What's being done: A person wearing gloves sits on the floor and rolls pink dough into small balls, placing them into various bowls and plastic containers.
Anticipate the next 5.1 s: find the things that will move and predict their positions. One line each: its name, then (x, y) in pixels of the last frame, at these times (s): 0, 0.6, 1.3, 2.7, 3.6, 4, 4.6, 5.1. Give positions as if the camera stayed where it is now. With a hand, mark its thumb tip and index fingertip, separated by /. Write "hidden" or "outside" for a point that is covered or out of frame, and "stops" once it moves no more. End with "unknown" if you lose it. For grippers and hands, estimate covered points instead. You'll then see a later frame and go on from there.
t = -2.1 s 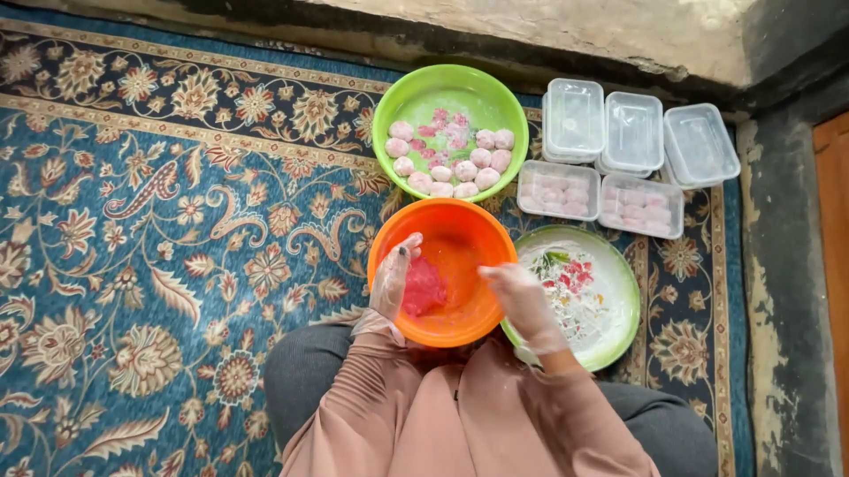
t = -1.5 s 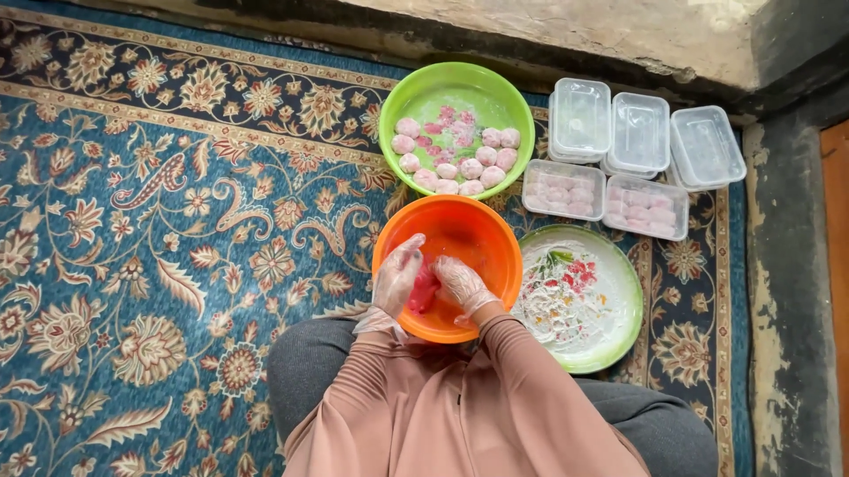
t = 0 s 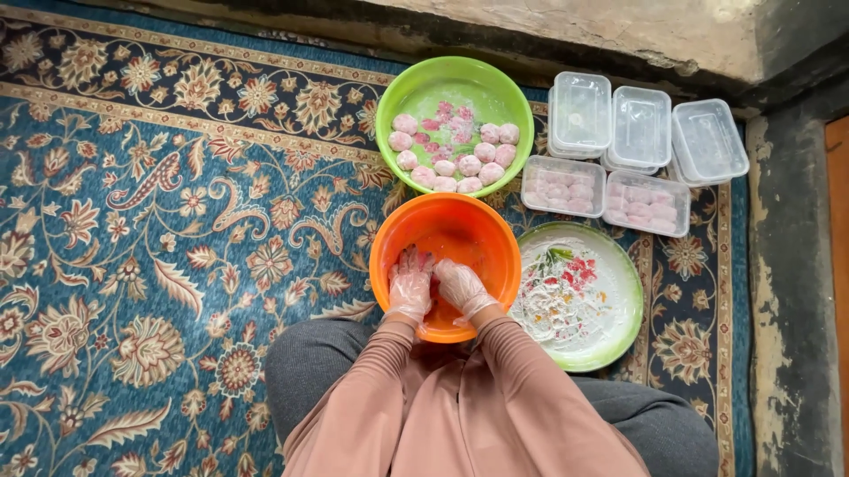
small piece of pink dough: hidden hidden (446, 278) (447, 278) (484, 255) (484, 260) (457, 274) (462, 290)
left hand: (432, 304)/(431, 253) (431, 294)/(434, 255) (430, 279)/(433, 256) (439, 295)/(439, 261) (436, 285)/(443, 257) (447, 266)/(430, 237) (440, 244)/(474, 253) (462, 272)/(467, 262)
right hand: (445, 277)/(438, 272) (431, 282)/(431, 276) (446, 288)/(439, 266) (439, 284)/(439, 278) (480, 254)/(481, 244) (491, 265)/(481, 245) (453, 285)/(448, 256) (477, 290)/(470, 273)

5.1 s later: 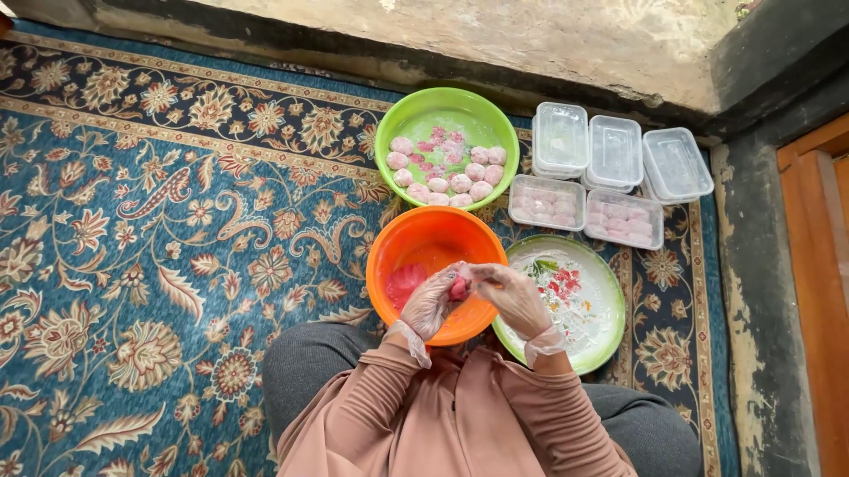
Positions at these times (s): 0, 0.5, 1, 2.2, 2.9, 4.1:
small piece of pink dough: (458, 288) (458, 299) (454, 314) (464, 320) (498, 315) (512, 309)
left hand: (458, 273)/(462, 264) (436, 268)/(468, 263) (425, 275)/(475, 272) (429, 278)/(484, 270) (494, 311)/(496, 299) (488, 311)/(493, 307)
right hand: (472, 285)/(465, 269) (452, 308)/(457, 273) (444, 323)/(450, 287) (463, 333)/(467, 306) (487, 324)/(490, 294) (545, 308)/(542, 293)

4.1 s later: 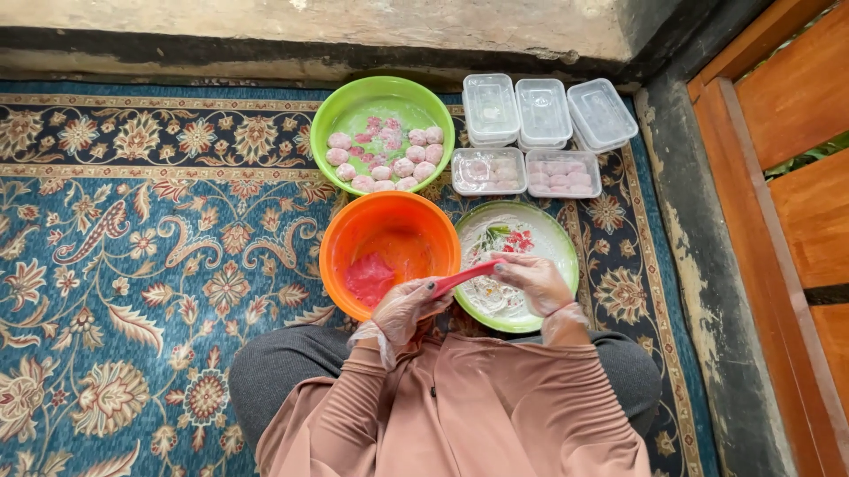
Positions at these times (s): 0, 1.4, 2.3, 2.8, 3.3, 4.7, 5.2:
small piece of pink dough: (463, 277) (451, 285) (449, 269) (446, 269) (448, 283) (443, 269) (448, 282)
left hand: (440, 283)/(445, 279) (439, 282)/(442, 280) (434, 272)/(446, 266) (448, 270)/(447, 263) (448, 280)/(447, 279) (445, 273)/(447, 258) (449, 279)/(450, 275)
right hand: (494, 270)/(490, 257) (466, 286)/(462, 270) (463, 276)/(460, 256) (459, 277)/(454, 249) (450, 287)/(448, 269) (452, 294)/(447, 281) (441, 295)/(448, 256)

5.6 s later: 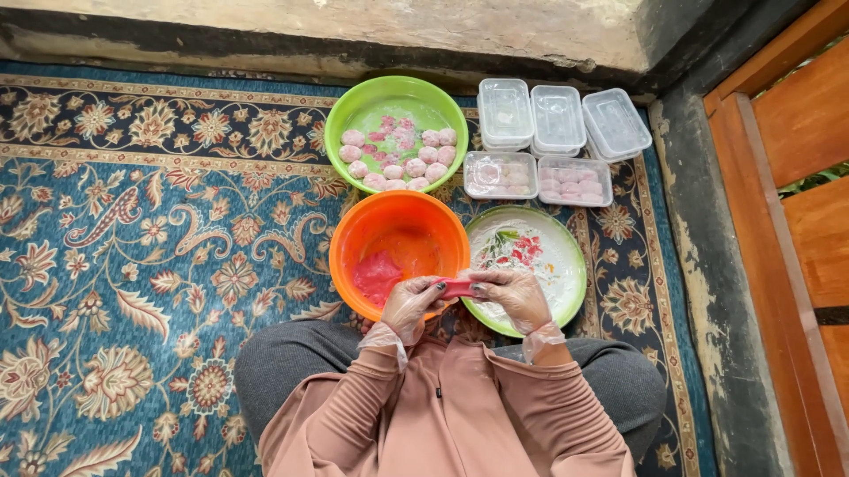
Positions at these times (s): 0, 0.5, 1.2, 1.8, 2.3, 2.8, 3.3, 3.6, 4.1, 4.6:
small piece of pink dough: (458, 288) (461, 287) (461, 271) (453, 288) (462, 291) (465, 276) (459, 275) (459, 286) (467, 293) (469, 285)
left hand: (447, 282)/(447, 280) (426, 284)/(426, 284) (460, 274)/(464, 270) (459, 288)/(459, 284) (440, 289)/(441, 286) (443, 281)/(452, 275) (460, 280)/(459, 268) (463, 287)/(463, 278) (447, 294)/(449, 286) (445, 290)/(446, 281)
right hand: (474, 288)/(473, 273) (501, 286)/(498, 272) (467, 299)/(467, 264) (457, 297)/(455, 273) (492, 289)/(490, 276) (486, 286)/(484, 263) (473, 292)/(469, 254) (459, 295)/(462, 264) (495, 291)/(494, 279) (494, 284)/(492, 266)

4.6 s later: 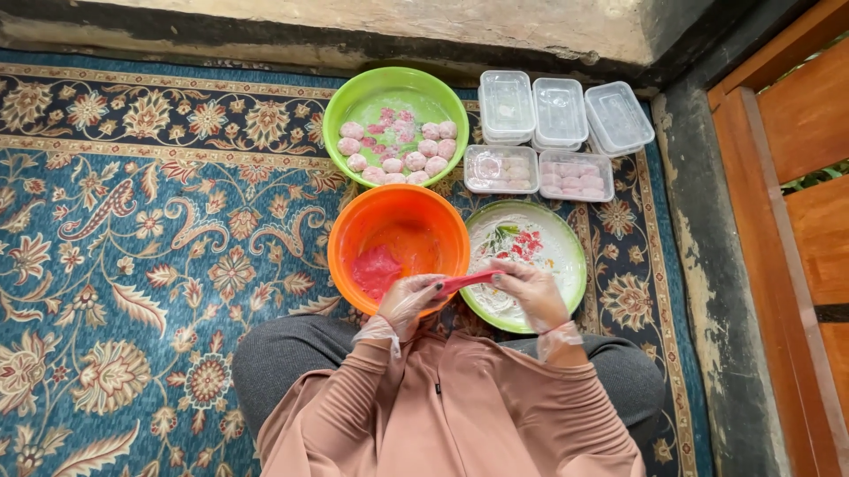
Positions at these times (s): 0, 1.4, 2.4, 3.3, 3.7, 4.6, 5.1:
left hand: (444, 284)/(445, 275) (446, 294)/(445, 287) (462, 278)/(455, 268) (436, 286)/(437, 280) (454, 279)/(457, 268) (457, 285)/(457, 282) (443, 284)/(444, 281)
right hand: (494, 278)/(492, 260) (492, 286)/(489, 274) (477, 304)/(468, 257) (501, 285)/(497, 270) (476, 289)/(472, 261) (457, 293)/(457, 270) (490, 288)/(489, 272)

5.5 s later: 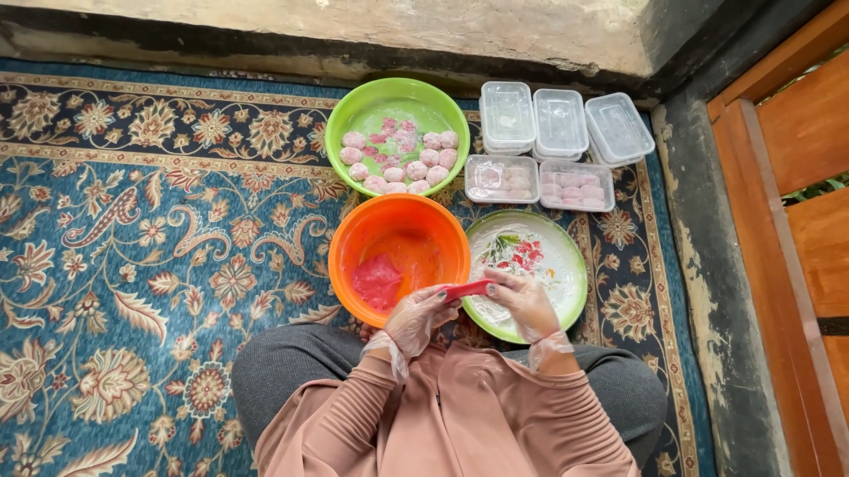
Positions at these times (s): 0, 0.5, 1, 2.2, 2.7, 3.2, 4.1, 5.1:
small piece of pink dough: (468, 289) (448, 281) (454, 292) (462, 281) (455, 290) (460, 299) (468, 284) (456, 297)
left hand: (448, 290)/(453, 286) (455, 282)/(454, 274) (458, 287)/(461, 287) (453, 282)/(468, 277) (459, 286)/(460, 281) (451, 292)/(454, 294) (444, 285)/(451, 284) (456, 293)/(457, 290)
right hand: (484, 290)/(484, 270) (464, 317)/(453, 271) (454, 303)/(449, 281) (478, 310)/(477, 264) (461, 302)/(465, 259) (475, 299)/(469, 286) (499, 283)/(498, 270) (467, 298)/(463, 280)

